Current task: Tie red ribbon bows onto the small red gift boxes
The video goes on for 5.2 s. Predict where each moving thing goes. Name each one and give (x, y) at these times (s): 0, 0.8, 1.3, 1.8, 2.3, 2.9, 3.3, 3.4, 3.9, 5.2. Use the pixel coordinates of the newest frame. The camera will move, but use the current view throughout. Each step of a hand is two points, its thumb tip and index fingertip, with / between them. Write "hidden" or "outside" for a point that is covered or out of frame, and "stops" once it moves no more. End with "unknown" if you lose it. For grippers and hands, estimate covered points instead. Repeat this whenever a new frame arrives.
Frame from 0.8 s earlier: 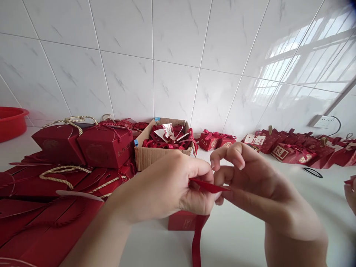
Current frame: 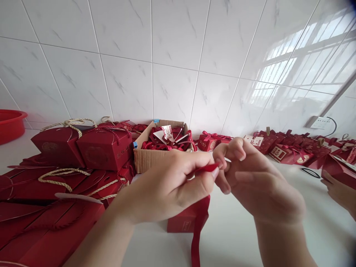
red satin ribbon: (201, 211) (202, 210) (196, 228) (196, 226) (197, 232) (195, 234) (201, 207) (201, 207) (201, 213) (202, 209)
left hand: (218, 176)/(215, 195) (208, 168)/(209, 187) (218, 181)/(214, 204) (216, 162)/(200, 205) (222, 176)/(200, 210) (218, 180)/(200, 213) (202, 146)/(189, 177) (202, 146)/(189, 180) (212, 175)/(203, 204) (204, 162)/(188, 196)
right hand: (238, 175)/(249, 166) (245, 169)/(251, 179) (229, 187)/(235, 200) (224, 184)/(199, 196) (221, 195)/(207, 210) (218, 194)/(207, 222) (203, 180)/(201, 173) (205, 175)/(209, 167) (213, 185)/(224, 180) (243, 169)/(253, 161)

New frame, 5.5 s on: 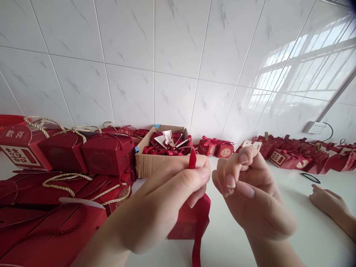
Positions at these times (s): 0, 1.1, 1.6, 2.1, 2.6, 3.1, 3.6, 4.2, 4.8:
small red gift box: (187, 220) (187, 220) (187, 220) (187, 220) (187, 220) (187, 220) (187, 220) (187, 220) (196, 213)
red satin ribbon: (202, 211) (200, 207) (201, 206) (198, 196) (196, 192) (205, 208) (205, 208) (204, 210) (200, 178)
left hand: (207, 167)/(191, 200) (238, 202)/(220, 224) (238, 198)/(216, 217) (232, 198)/(213, 216) (228, 189)/(215, 210) (194, 149)/(172, 171) (186, 149)/(170, 168) (178, 137)/(171, 166) (167, 127)/(162, 159)
right hand: (238, 182)/(252, 173) (230, 204)/(272, 211) unknown

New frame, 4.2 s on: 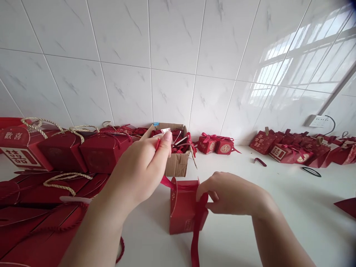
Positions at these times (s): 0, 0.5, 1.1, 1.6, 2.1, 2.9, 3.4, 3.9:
small red gift box: (187, 207) (188, 209) (188, 210) (193, 210) (198, 215) (187, 222) stops
red satin ribbon: (200, 205) (196, 174) (210, 173) (214, 173) (221, 178) (216, 177) (214, 176) (206, 158)
left hand: (172, 134)/(167, 163) (160, 124)/(156, 156) (166, 159)/(165, 146) (184, 135)/(179, 135) (178, 130)/(166, 132) (185, 133)/(178, 132) (181, 133)/(177, 132) (209, 154)/(191, 142)
right hand: (218, 203)/(201, 212) (203, 168)/(207, 177) (220, 138)/(220, 147) (227, 136)/(224, 146) (236, 135)/(236, 147) (229, 142)/(228, 154) (222, 143)/(221, 153) (203, 155)/(201, 161)

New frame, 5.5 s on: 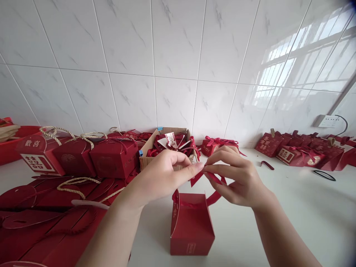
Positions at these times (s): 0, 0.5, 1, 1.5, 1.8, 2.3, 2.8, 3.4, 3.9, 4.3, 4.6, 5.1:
small red gift box: (191, 225) (193, 235) (193, 224) (196, 231) (199, 241) (203, 255) (204, 257) (204, 260) (202, 265) (202, 266) (202, 261) (201, 246)
red satin ribbon: (210, 178) (196, 162) (205, 213) (199, 210) (204, 220) (203, 235) (206, 238) (201, 233) (200, 237) (206, 238) (203, 237) (201, 233)
right hand: (211, 175)/(204, 176) (220, 163)/(211, 161) (258, 219)/(256, 221) (212, 200)/(211, 201) (210, 211)/(221, 223) (216, 237)/(242, 246) (226, 247)/(245, 259) (239, 226)/(237, 225) (199, 240)/(200, 243) (213, 245)/(214, 250) (209, 243)/(207, 244) (230, 231)/(231, 237)

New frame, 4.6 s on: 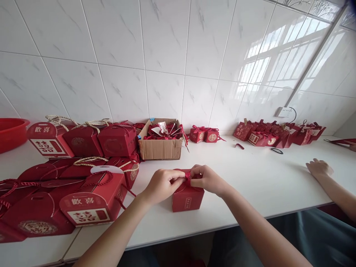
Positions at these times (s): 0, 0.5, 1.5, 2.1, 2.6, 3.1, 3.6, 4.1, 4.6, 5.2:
small red gift box: (187, 194) (188, 190) hidden (263, 161) (263, 161) (263, 161) (263, 161) hidden hidden hidden
red satin ribbon: (187, 177) (187, 177) hidden (282, 152) hidden hidden hidden hidden hidden hidden
red gift box with cord handle: (93, 198) (93, 198) (93, 198) (93, 198) (94, 200) (173, 177) stops
red satin ribbon: hidden hidden hidden hidden hidden hidden hidden hidden (185, 136) (216, 117)
left hand: (183, 178)/(187, 180) (163, 175)/(166, 178) (166, 203)/(169, 189) (162, 206)/(168, 194) (115, 203)/(54, 205) (149, 221)/(145, 204) (145, 220)/(143, 201) (152, 175)/(154, 164) (156, 154)/(157, 150) (163, 157)/(165, 147)
right hand: (191, 183)/(191, 184) (205, 179)/(206, 182) unknown

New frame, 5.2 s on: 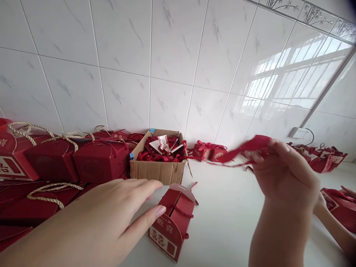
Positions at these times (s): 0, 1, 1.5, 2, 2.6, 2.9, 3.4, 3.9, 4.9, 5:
red satin ribbon: (245, 148) (218, 165) (229, 174) (211, 185) (213, 163) (202, 202) stops
left hand: (158, 208)/(163, 186) (180, 188)/(172, 197) (187, 195)/(191, 190) (206, 161)/(213, 175) (193, 175)/(180, 189) (198, 179)/(190, 190) (183, 176)/(174, 186) (181, 183)/(165, 191) (172, 195)/(168, 202) (172, 195)/(169, 201)
right hand: (270, 145)/(266, 144) (226, 164)/(218, 162) (225, 157)/(226, 153) (221, 170)/(220, 166) (216, 157)/(211, 151) (193, 166)/(180, 168) (193, 174)/(208, 178) (191, 173)/(206, 176) (189, 174)/(204, 177) (188, 177)/(203, 178)

